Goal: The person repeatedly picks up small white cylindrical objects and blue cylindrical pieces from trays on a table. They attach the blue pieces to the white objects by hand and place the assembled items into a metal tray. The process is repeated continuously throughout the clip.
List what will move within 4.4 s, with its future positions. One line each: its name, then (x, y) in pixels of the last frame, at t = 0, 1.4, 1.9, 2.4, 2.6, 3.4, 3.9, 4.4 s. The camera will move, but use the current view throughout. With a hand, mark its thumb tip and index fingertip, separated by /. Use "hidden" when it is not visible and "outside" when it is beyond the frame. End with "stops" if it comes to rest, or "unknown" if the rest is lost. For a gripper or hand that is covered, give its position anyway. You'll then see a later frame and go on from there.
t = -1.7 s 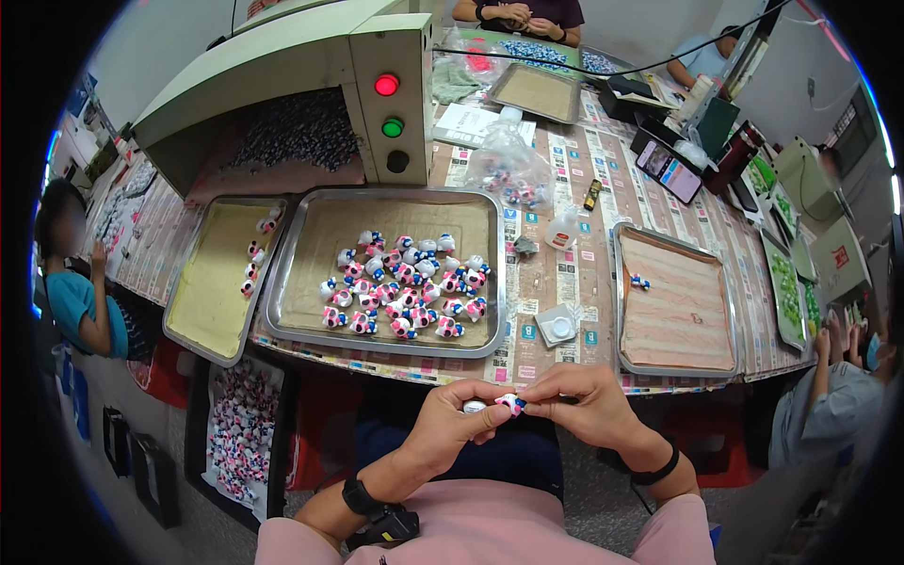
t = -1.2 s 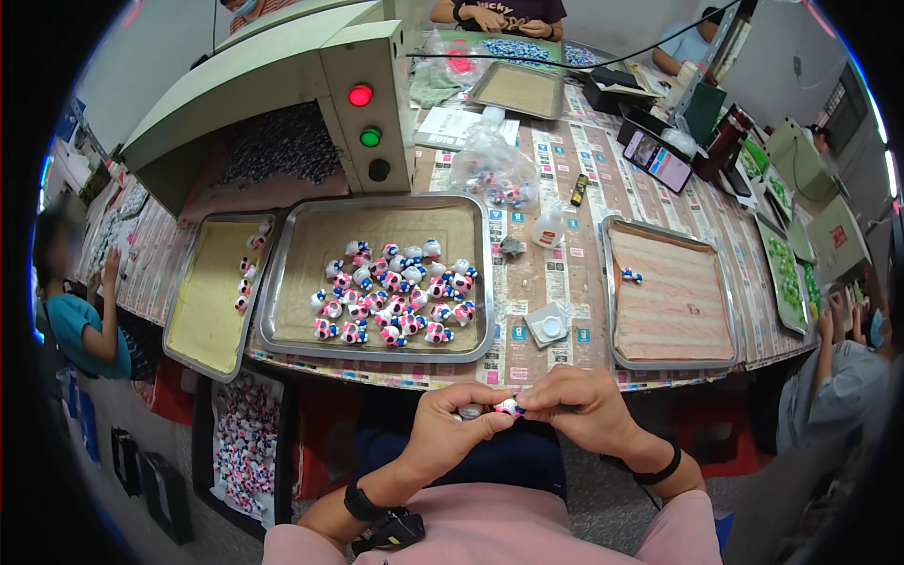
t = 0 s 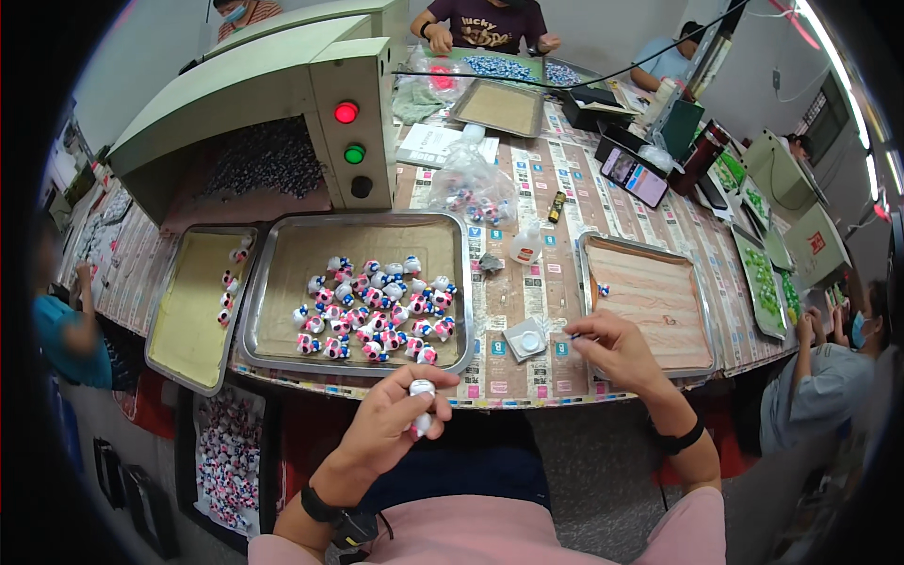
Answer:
white and pink toy head: (421, 390) (472, 416) (482, 417) (484, 423) (486, 428) (393, 354) stops
small blue toy body: (575, 336) (523, 363) (499, 415) (497, 419) (497, 425) (436, 379) (402, 351) (402, 351)
white and pink toy head: (421, 422) (454, 445) (464, 452) (441, 437) (442, 438) (421, 428) (406, 421) (463, 425)
small blue toy body: (603, 290) (603, 290) (603, 290) (603, 290) (603, 290) (603, 290) (608, 301) (560, 355)
white and pink toy head: hidden (439, 447) hidden hidden hidden hidden (383, 424) hidden
left hand: (429, 399)/(445, 380) (452, 408)/(473, 398) (474, 429)/(486, 401) (484, 437)/(485, 408) (485, 438)/(485, 412) (397, 363)/(393, 340) (423, 439)/(423, 397) (452, 416)/(477, 412)
right hand: (577, 344)/(570, 331) (534, 370)/(528, 355) (509, 420)/(503, 403) (503, 425)/(497, 412) (502, 430)/(496, 415) (617, 314)/(615, 296) (611, 310)/(608, 298) (570, 359)/(559, 346)

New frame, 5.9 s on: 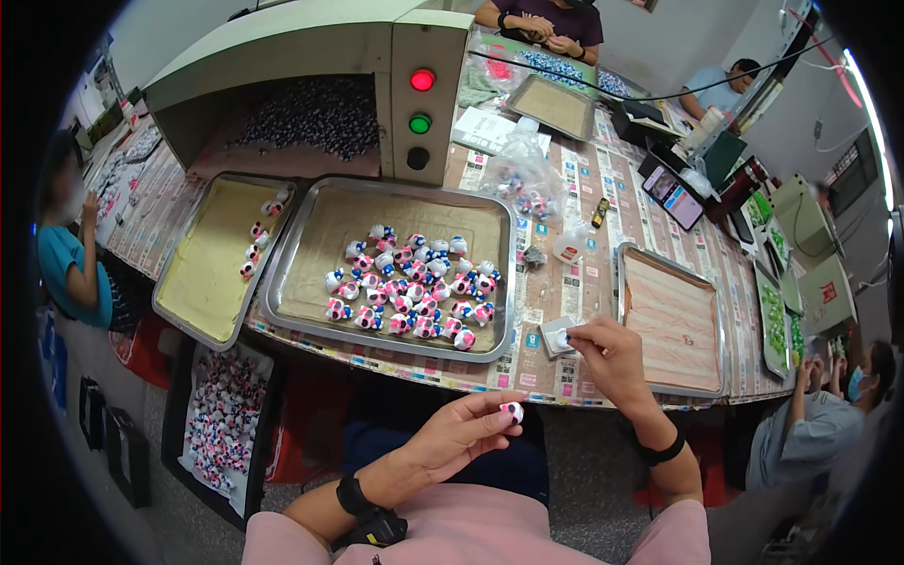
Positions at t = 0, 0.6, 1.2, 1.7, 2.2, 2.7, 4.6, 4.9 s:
small blue toy body: (569, 339) (533, 402) (528, 412) hidden hidden hidden hidden hidden
white and pink toy head: hidden hidden hidden hidden (461, 318) (475, 399) (498, 404) (505, 400)
small blue toy body: hidden hidden hidden hidden (624, 310) (609, 353) (567, 337) (534, 391)
left hand: (503, 417)/(520, 399) (508, 413)/(520, 395) (509, 418)/(520, 400) (467, 346)/(474, 325) (464, 330)/(468, 310) (475, 395)/(482, 377) (492, 408)/(503, 389) (498, 405)/(508, 385)
right hand: (574, 343)/(572, 335) (537, 407)/(533, 391) (529, 417)/(526, 400) (613, 346)/(612, 333) (623, 316)/(623, 303) (612, 362)/(605, 349) (572, 345)/(571, 335) (544, 395)/(539, 380)

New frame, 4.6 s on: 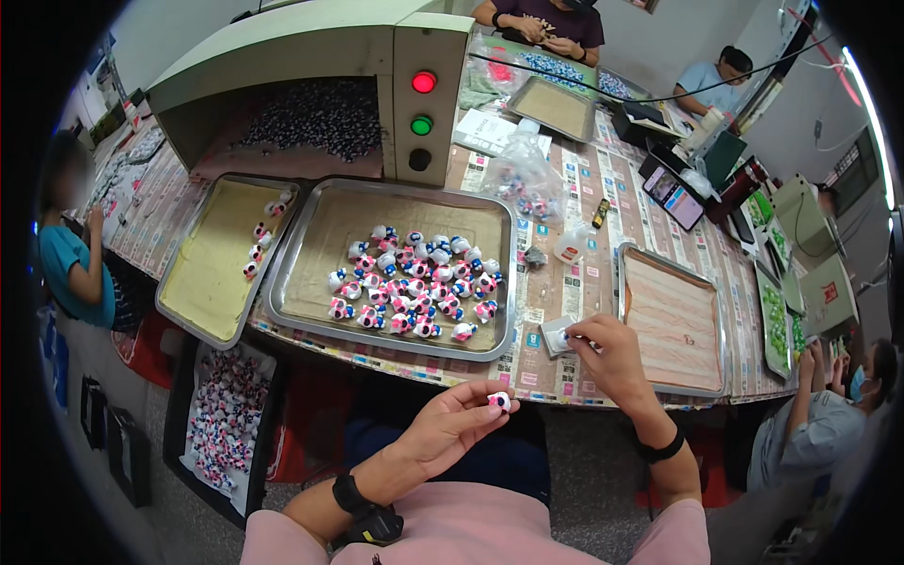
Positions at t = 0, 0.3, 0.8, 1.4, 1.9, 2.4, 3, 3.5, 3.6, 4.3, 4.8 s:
small blue toy body: (568, 336) (535, 390) (521, 401) (510, 395) hidden hidden hidden hidden hidden hidden hidden
left hand: (492, 406)/(503, 388) (498, 403)/(508, 384) (503, 411)/(510, 390) (491, 400)/(496, 375) (446, 325)/(449, 304) (347, 268)/(338, 227) (324, 185)/(308, 144) (354, 164)/(338, 142) (357, 165)/(341, 144) (305, 128)/(298, 135) (396, 169)/(410, 171)
right hand: (572, 344)/(571, 334) (544, 393)/(539, 378) (527, 407)/(523, 390) (521, 404)/(513, 384) (521, 404)/(513, 395) (534, 407)/(526, 403) (534, 398)/(527, 398) (531, 402)/(526, 399) (531, 402)/(527, 400) (512, 405)/(512, 398) (510, 409)/(507, 398)

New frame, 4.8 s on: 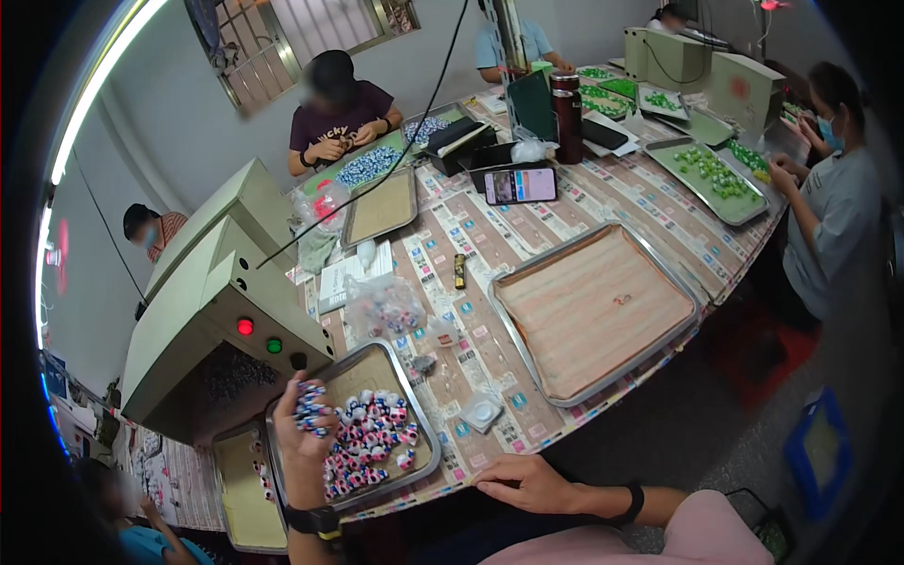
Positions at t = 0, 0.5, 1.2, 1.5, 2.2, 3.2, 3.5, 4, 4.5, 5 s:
handful of blue toy bodies: (312, 408) (560, 326) (564, 370) stops
white and pink toy head: hidden hidden hidden hidden hidden (404, 496) (478, 490) (490, 486) (488, 483) (486, 478)
small blue toy body: hidden hidden hidden hidden hidden hidden (581, 370) (534, 446) (527, 434) (497, 405)
white and pink toy head: hidden hidden hidden hidden hidden (398, 521) (459, 521) (473, 519) (474, 519) (470, 505)
left hand: (291, 379)/(301, 372) (571, 319)/(572, 313) (552, 314)/(573, 313) (502, 351)/(529, 346) (273, 486)/(258, 465) (384, 494)/(399, 482) (458, 493)/(478, 478) (475, 488)/(485, 468) stops
right hand: (483, 490)/(478, 482) (520, 514)/(512, 508) (575, 441)/(574, 429) (575, 409)/(579, 384) (605, 413)/(604, 399) (587, 379)/(581, 368) (585, 374)/(579, 363) (535, 449)/(527, 439) (526, 438)/(517, 426) (506, 406)/(498, 398)

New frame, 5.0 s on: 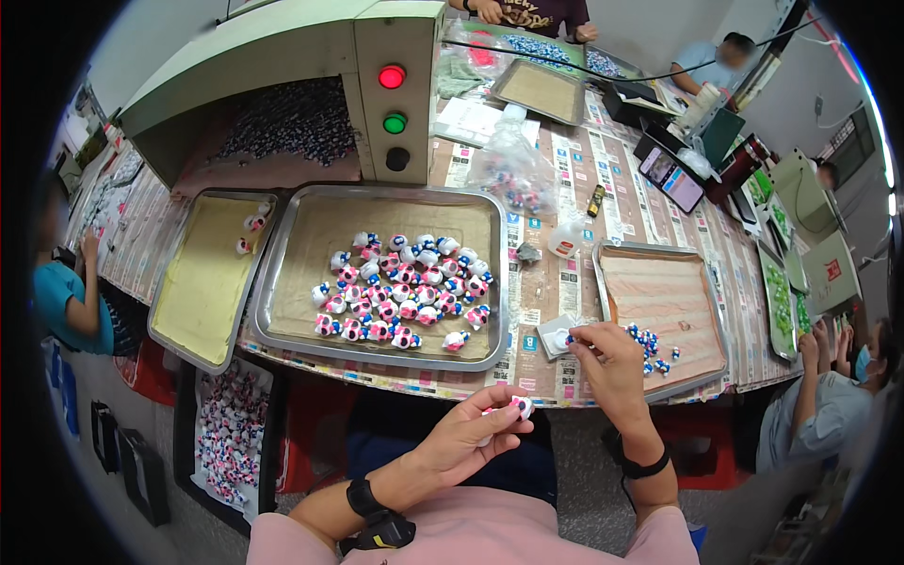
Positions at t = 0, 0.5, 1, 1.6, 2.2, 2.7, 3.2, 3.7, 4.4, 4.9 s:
small blue toy body: (569, 340) (566, 345) (537, 400) (532, 410) hidden hidden hidden hidden hidden hidden
white and pink toy head: (486, 426) (490, 409) (489, 412) (477, 409) (389, 335) (497, 404) (510, 409) (514, 407) (518, 409) (494, 388)
small blue toy body: hidden hidden hidden hidden hidden (608, 355) (570, 339) (565, 342) (532, 411) (508, 392)
left hand: (508, 409)/(522, 392) (511, 403)/(523, 385) (511, 408)/(521, 388) (509, 409)/(515, 394) (414, 336)/(416, 316) (484, 398)/(515, 389) (505, 413)/(520, 393) (503, 411)/(518, 392) (511, 415)/(515, 396) (484, 395)/(489, 373)
right hand: (576, 347)/(575, 335) (572, 353)/(571, 343) (543, 408)/(543, 392) (543, 417)/(542, 396) (637, 358)/(639, 343) (604, 365)/(607, 349) (573, 346)/(572, 334) (572, 348)/(567, 337) (537, 416)/(535, 397) (540, 414)/(539, 392)

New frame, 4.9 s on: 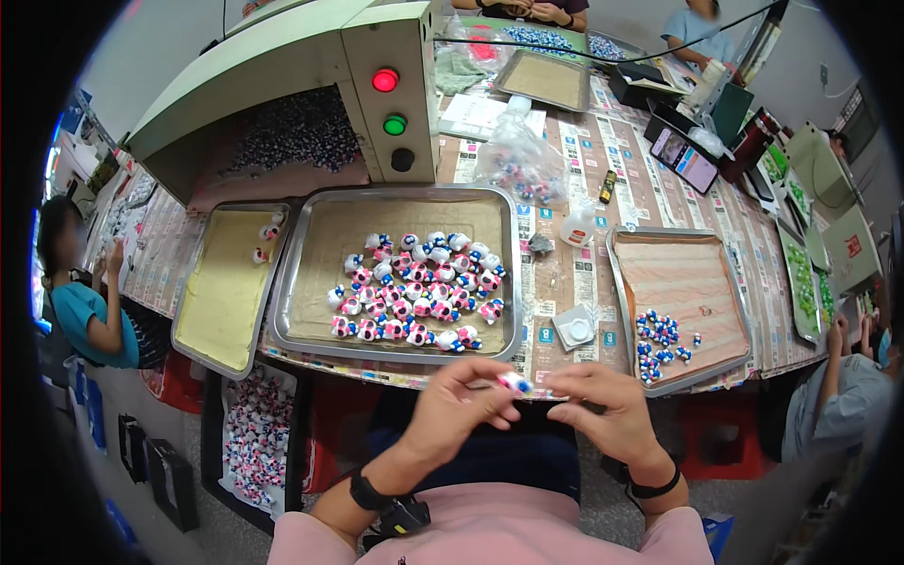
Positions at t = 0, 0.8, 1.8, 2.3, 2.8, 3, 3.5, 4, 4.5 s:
small blue toy body: hidden hidden (599, 351) (597, 343) (594, 330) (587, 327) (581, 337) (543, 396) (544, 401)
left hand: (500, 389)/(505, 367) (411, 325)/(399, 306) (506, 394)/(523, 374) (508, 399)/(523, 373) (507, 396)/(522, 373) (509, 396)/(524, 373) (514, 396)/(528, 375) (520, 402)/(532, 380) (526, 405)/(534, 386)
right hand: (556, 407)/(555, 385) (650, 322)/(648, 304) (603, 358)/(596, 342) (600, 353)/(597, 334) (601, 335)/(599, 322) (592, 333)/(589, 322) (588, 343)/(584, 332) (553, 400)/(548, 382) (551, 407)/(546, 388)

